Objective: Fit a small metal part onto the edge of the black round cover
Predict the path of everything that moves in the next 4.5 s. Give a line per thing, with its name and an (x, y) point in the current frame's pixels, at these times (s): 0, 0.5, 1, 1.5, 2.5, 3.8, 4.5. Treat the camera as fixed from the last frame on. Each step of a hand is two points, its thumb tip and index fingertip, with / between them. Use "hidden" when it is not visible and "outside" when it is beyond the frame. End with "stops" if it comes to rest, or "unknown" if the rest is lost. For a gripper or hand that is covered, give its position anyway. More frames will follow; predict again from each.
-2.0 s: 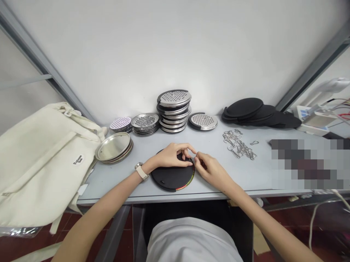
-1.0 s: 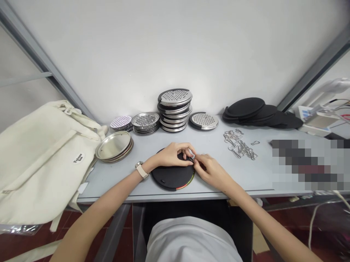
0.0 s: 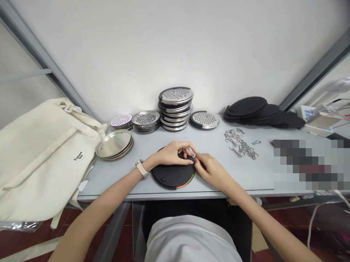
left hand: (192, 163)/(197, 154) (192, 163)/(197, 155) (191, 163)/(197, 157) (191, 162)/(195, 157) (190, 166)/(193, 159) (189, 167)/(192, 159) (190, 168)/(187, 152)

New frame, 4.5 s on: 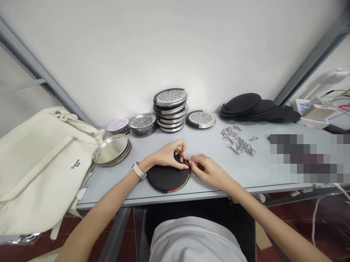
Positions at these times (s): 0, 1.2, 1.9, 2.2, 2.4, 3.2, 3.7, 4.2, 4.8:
left hand: (187, 169)/(184, 153) (188, 169)/(187, 155) (187, 166)/(188, 159) (186, 165)/(186, 161) (187, 166)/(186, 162) (188, 167)/(190, 160) stops
right hand: (190, 163)/(199, 172) (191, 162)/(191, 169) (191, 163)/(194, 169) stops

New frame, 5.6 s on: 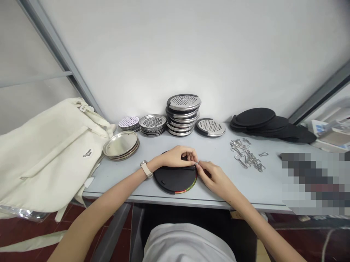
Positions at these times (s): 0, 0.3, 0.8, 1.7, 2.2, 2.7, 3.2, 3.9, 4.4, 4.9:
left hand: (195, 164)/(198, 163) (196, 171)/(198, 166) stops

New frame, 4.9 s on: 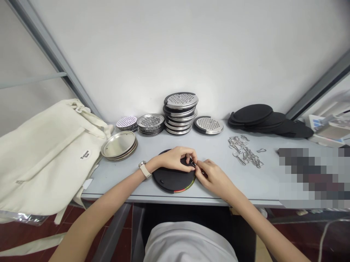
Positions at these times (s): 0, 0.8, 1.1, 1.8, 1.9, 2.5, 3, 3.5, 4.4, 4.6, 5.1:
left hand: (193, 170)/(197, 164) (193, 170)/(196, 163) (193, 170)/(197, 163) (193, 170)/(198, 160) stops

